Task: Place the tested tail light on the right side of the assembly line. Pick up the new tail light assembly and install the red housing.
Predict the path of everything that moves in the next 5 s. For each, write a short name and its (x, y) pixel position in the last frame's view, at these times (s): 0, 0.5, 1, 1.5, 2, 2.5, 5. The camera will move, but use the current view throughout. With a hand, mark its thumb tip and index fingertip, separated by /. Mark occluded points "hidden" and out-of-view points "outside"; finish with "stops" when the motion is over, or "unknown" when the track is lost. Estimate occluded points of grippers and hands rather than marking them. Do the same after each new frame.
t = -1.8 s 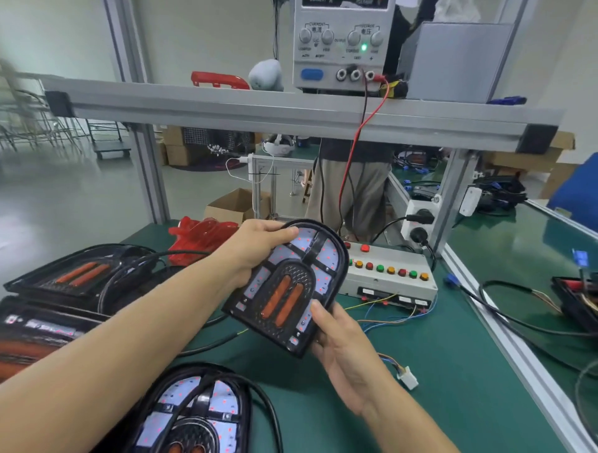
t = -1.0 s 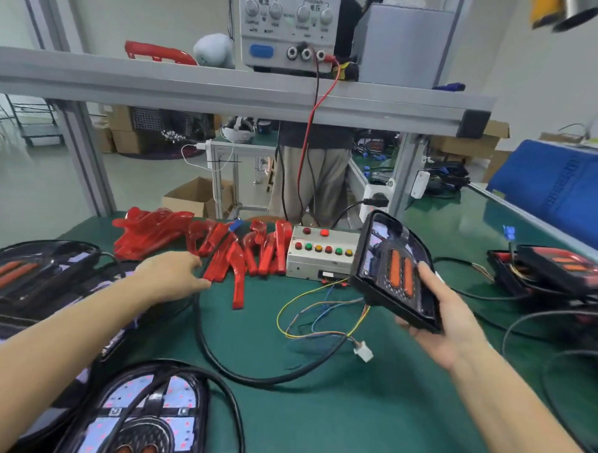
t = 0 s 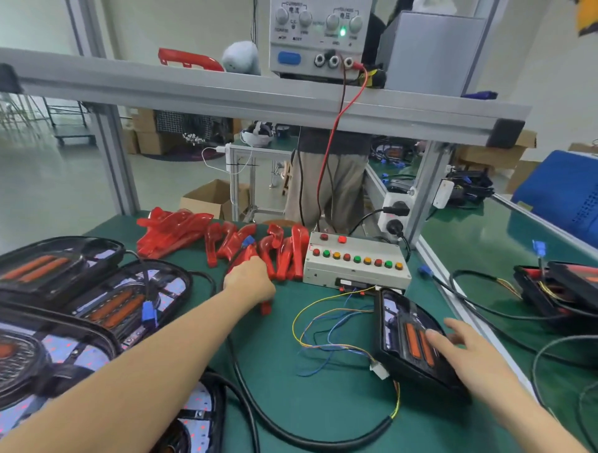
black tail light assembly with cable: (418, 342) (390, 351) (411, 340) (409, 318) (420, 315) (411, 297) (428, 347)
curved red lens cover: (263, 288) (361, 265) (470, 293) (444, 306) (389, 303) (383, 296) (398, 334)
left hand: (264, 291)/(254, 273) (358, 276)/(370, 277) (388, 285)/(380, 296) (386, 271)/(396, 277) (383, 256)/(404, 273) (385, 253)/(379, 251) (215, 220)/(229, 218)
right hand: (424, 330)/(438, 318) (364, 297)/(362, 280) (464, 312)/(451, 314) (435, 339)/(435, 301) (378, 373)/(400, 327) (439, 352)/(431, 383) (443, 344)/(431, 351)

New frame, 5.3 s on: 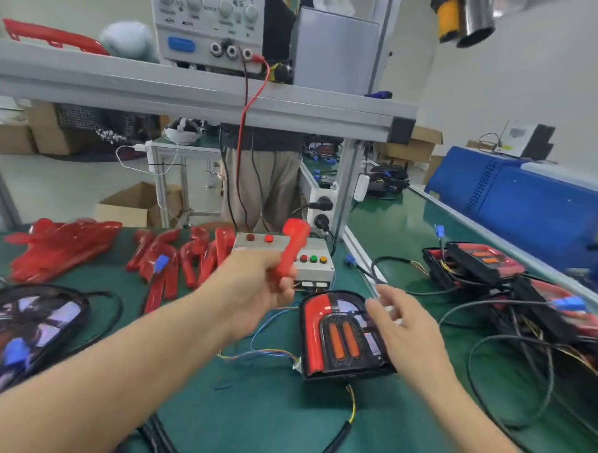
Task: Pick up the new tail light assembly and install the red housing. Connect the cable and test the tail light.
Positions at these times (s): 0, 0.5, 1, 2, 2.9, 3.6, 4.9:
black tail light assembly with cable: (343, 334) (343, 334) (357, 334) (339, 335) (395, 300) (362, 308) (405, 298)
curved red lens cover: (313, 329) (313, 329) (332, 324) (308, 332) (364, 277) hidden (382, 283)
curved red lens cover: (291, 248) (382, 284) (372, 317) (363, 317) (417, 299) hidden (433, 301)
white test connector with colored wires: (298, 365) (298, 365) (298, 365) (298, 365) (298, 365) hidden (328, 263)
left hand: (282, 261)/(298, 263) (316, 286)/(315, 295) (328, 298)/(328, 304) (345, 277)/(335, 280) (375, 264)/(382, 270) (349, 323)/(366, 309) (294, 292)/(300, 284)
right hand: (366, 299)/(370, 286) (380, 297)/(373, 306) (382, 325)/(393, 348) (367, 328)/(356, 333) (405, 308)/(372, 282) (342, 262)/(348, 267) (440, 292)/(420, 287)

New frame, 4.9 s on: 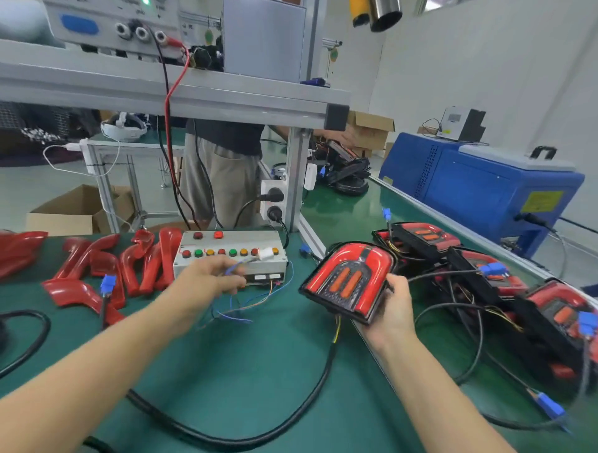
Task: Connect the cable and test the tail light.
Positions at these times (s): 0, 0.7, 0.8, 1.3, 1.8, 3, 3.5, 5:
black tail light assembly with cable: (349, 280) (326, 308) (325, 307) (316, 308) (269, 326) (269, 326) (269, 326) (398, 258)
curved red lens cover: (327, 269) (300, 301) (299, 300) (292, 302) hidden (269, 312) (269, 312) (375, 245)
curved red lens cover: (376, 280) (348, 299) (347, 298) (339, 291) hidden hidden hidden (430, 252)
white test connector with colored wires: (265, 254) (203, 370) (203, 370) (203, 370) (203, 370) (243, 275) (244, 289) (207, 333)
left hand: (241, 287)/(245, 279) (114, 343)/(113, 315) (106, 344)/(65, 343) (103, 228)/(102, 229) (264, 292)/(283, 292) (225, 278)/(234, 279) (232, 287)/(238, 288) (201, 331)/(216, 336)
right hand: (381, 271)/(363, 269) (346, 288)/(333, 301) (346, 289)/(334, 300) (328, 299)/(334, 294) (262, 301)/(242, 274) (277, 282)/(279, 275) (264, 291)/(272, 291) (417, 255)/(416, 252)

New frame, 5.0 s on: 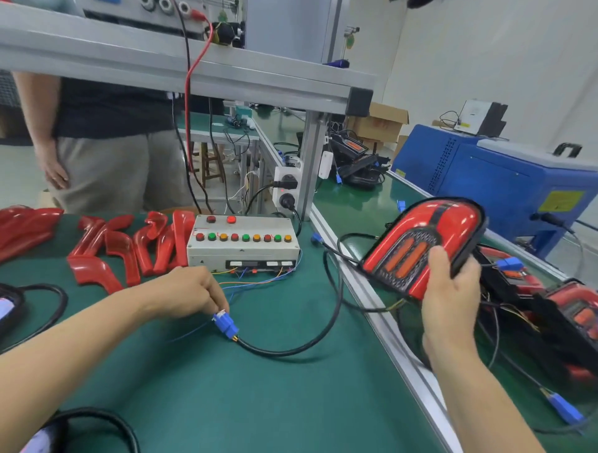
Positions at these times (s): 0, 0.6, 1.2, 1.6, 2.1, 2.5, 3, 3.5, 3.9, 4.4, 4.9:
black tail light assembly with cable: (422, 248) (309, 297) (309, 295) (316, 295) (318, 298) (322, 299) stops
curved red lens cover: (394, 235) (284, 289) (287, 286) (290, 284) (294, 287) (298, 289) (296, 286) (294, 284) (297, 283) stops
curved red lens cover: (451, 245) (335, 286) (340, 292) (344, 292) (348, 294) (352, 294) stops
white test connector with colored wires: (219, 316) (218, 315) (208, 332) stops
left hand: (214, 313)/(229, 319) (216, 311)/(228, 311) (187, 250)/(202, 225) (188, 246)/(200, 226) (242, 258)/(255, 221) (291, 259)/(271, 224) (286, 265)/(275, 230) (256, 265)/(274, 232) (275, 270)/(274, 232) (269, 260)/(278, 229) (259, 254)/(280, 230)
right hand: (437, 247)/(436, 245) (327, 285)/(315, 295) (337, 289)/(321, 292) (351, 290)/(329, 290) (355, 291)/(329, 291) (359, 292)/(335, 287) (355, 289)/(329, 290) (359, 288)/(333, 284) stops

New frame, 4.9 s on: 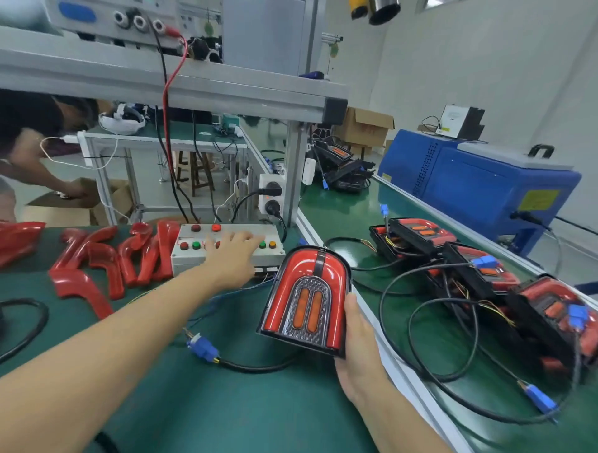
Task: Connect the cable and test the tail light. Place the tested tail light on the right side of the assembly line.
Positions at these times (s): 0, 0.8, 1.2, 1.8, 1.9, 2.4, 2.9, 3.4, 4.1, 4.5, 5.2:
black tail light assembly with cable: (306, 301) (289, 302) (305, 298) (301, 305) (302, 304) (311, 305) (484, 191) (500, 242) (546, 256) (527, 244) (527, 244)
curved red lens cover: (284, 290) (274, 299) (278, 284) (276, 299) (276, 296) (287, 294) (436, 177) hidden hidden hidden hidden
curved red lens cover: (335, 296) (328, 296) (325, 296) (325, 296) (324, 294) (334, 291) (509, 191) hidden hidden hidden hidden
white test connector with colored wires: (194, 340) (220, 304) (223, 307) (239, 352) stops
left hand: (244, 262)/(265, 236) (220, 310)/(237, 296) (233, 309)/(236, 306) (276, 295)/(267, 291) (283, 310)/(277, 305) (286, 312)/(284, 294) (275, 317)/(278, 310) (276, 323)/(278, 307) (275, 330)/(281, 310) (279, 348)/(295, 338) (241, 278)/(257, 277)
right hand: (346, 290)/(319, 288) (279, 293)/(288, 276) (236, 326)/(253, 327) (345, 281)/(343, 300) (322, 282)/(329, 303) (317, 313)/(318, 306) (473, 215)/(467, 211) (510, 225)/(525, 243) (523, 255)/(573, 258) (500, 281)/(489, 268) (264, 351)/(245, 334)

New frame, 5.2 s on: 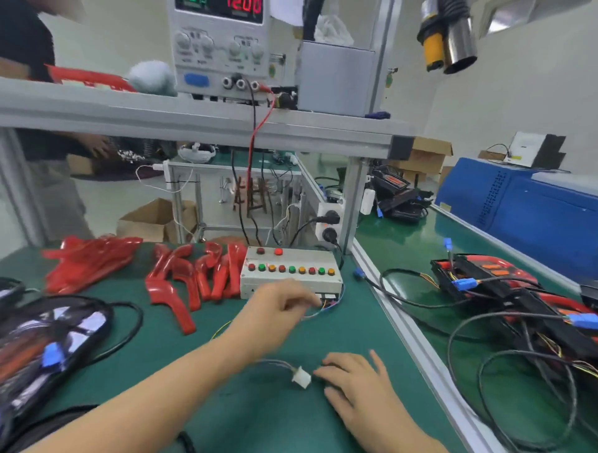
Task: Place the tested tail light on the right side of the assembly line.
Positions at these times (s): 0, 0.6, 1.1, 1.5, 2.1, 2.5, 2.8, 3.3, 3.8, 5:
black tail light assembly with cable: hidden outside outside outside outside (101, 250) (184, 294) (207, 325) (260, 320) (332, 356)
left hand: (305, 303)/(320, 304) (163, 271)/(184, 257) outside outside (34, 199)/outside (207, 203)/(189, 208) (140, 217)/(143, 228) (28, 298)/(35, 293) (41, 245)/(49, 242) (157, 323)/(193, 314)
right hand: (322, 379)/(303, 359) (306, 381)/(295, 370) (306, 378)/(298, 373) (304, 376)/(296, 373) (298, 376)/(291, 362) (210, 299)/(222, 265) (249, 296)/(229, 287) (260, 325)/(239, 323) (296, 319)/(275, 319) (347, 341)/(340, 362)

